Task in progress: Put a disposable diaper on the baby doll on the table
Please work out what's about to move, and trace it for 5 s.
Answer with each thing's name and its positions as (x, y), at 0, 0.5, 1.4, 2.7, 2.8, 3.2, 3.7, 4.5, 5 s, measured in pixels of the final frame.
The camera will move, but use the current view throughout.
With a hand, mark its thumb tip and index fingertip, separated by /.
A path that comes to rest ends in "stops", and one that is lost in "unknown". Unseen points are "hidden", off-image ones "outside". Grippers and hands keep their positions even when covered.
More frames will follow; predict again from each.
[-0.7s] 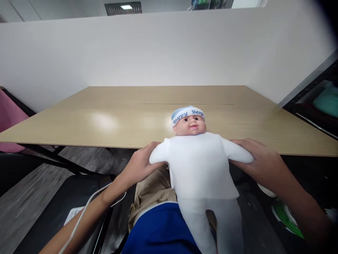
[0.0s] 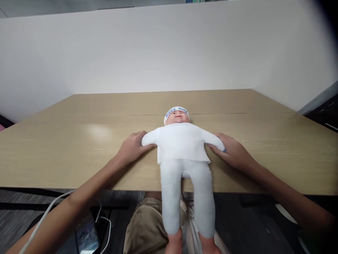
baby doll in white outfit: (183, 152) (178, 121) (175, 108) stops
white disposable diaper: hidden hidden hidden (196, 223) (200, 241) outside (197, 229) (191, 216) (185, 188)
left hand: (157, 144)/(147, 141) (158, 119)/(151, 116) (148, 115)/(144, 107) (197, 219)/(192, 217) (202, 233)/(196, 226) unknown
right hand: (210, 144)/(210, 140) (201, 121)/(199, 114) (201, 116)/(205, 107) (202, 228)/(200, 222) (210, 243)/(205, 233) unknown

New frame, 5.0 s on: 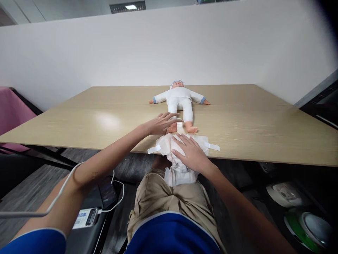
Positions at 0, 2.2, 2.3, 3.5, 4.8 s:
white disposable diaper: (182, 158) hidden hidden (179, 118) (177, 109)
left hand: (165, 128)/(182, 121) (176, 111)/(182, 100) (173, 114)/(180, 104) (170, 126)/(173, 118) (171, 94)/(169, 102)

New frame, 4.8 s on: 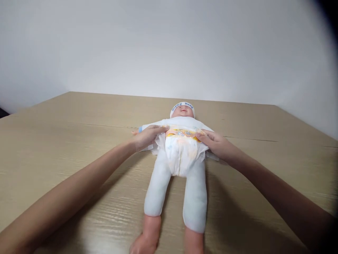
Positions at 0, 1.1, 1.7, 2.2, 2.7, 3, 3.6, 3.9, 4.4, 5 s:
white disposable diaper: (182, 150) (182, 153) (180, 155) (178, 153) (179, 156) (180, 157) (180, 156) (181, 157) (183, 159) (185, 159)
left hand: (172, 127)/(168, 136) (200, 146)/(197, 134) (195, 151)/(195, 133) (160, 140)/(160, 134) (151, 143)/(142, 148) (172, 129)/(161, 140) (174, 138)/(164, 137) (180, 165)/(174, 169) (179, 180)/(168, 168) (179, 178)/(172, 175)
right hand: (194, 131)/(194, 140) (216, 150)/(223, 160) (189, 139)/(192, 139) (196, 158)/(190, 139) (164, 139)/(174, 139) (162, 141)/(174, 141) (179, 132)/(183, 134) (179, 177)/(182, 171) (188, 181)/(190, 179) (186, 186)/(186, 177)

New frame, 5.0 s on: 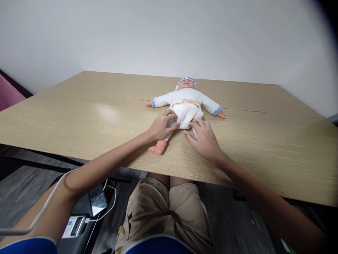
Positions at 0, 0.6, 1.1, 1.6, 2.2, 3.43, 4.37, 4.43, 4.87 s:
baby doll in white outfit: (186, 104) (186, 104) (186, 104) (186, 104) (186, 104) (186, 106) outside outside outside
white disposable diaper: (186, 114) (184, 115) (184, 116) (184, 114) (184, 114) (186, 117) outside outside outside
left hand: (181, 124)/(176, 124) (180, 124)/(172, 115) (182, 123)/(181, 122) (179, 120)/(176, 119) (175, 104)/(179, 99) (169, 106)/(163, 104) outside outside outside/(133, 243)
right hand: (185, 131)/(186, 128) (189, 125)/(195, 120) (188, 125)/(190, 128) (191, 123)/(193, 124) (197, 112)/(193, 102) (201, 106)/(202, 107) (196, 222)/(189, 212) (195, 223)/(189, 213) outside/(200, 253)

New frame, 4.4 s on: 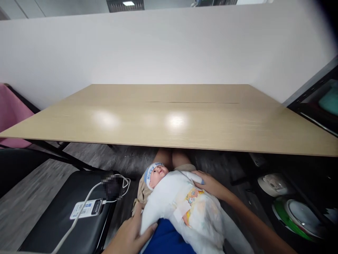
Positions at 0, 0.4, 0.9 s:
left hand: (155, 223)/(151, 209) (155, 222)/(146, 201) (198, 205)/(199, 196)
right hand: (192, 181)/(187, 176) (195, 189)/(195, 193) (198, 184)/(201, 194)

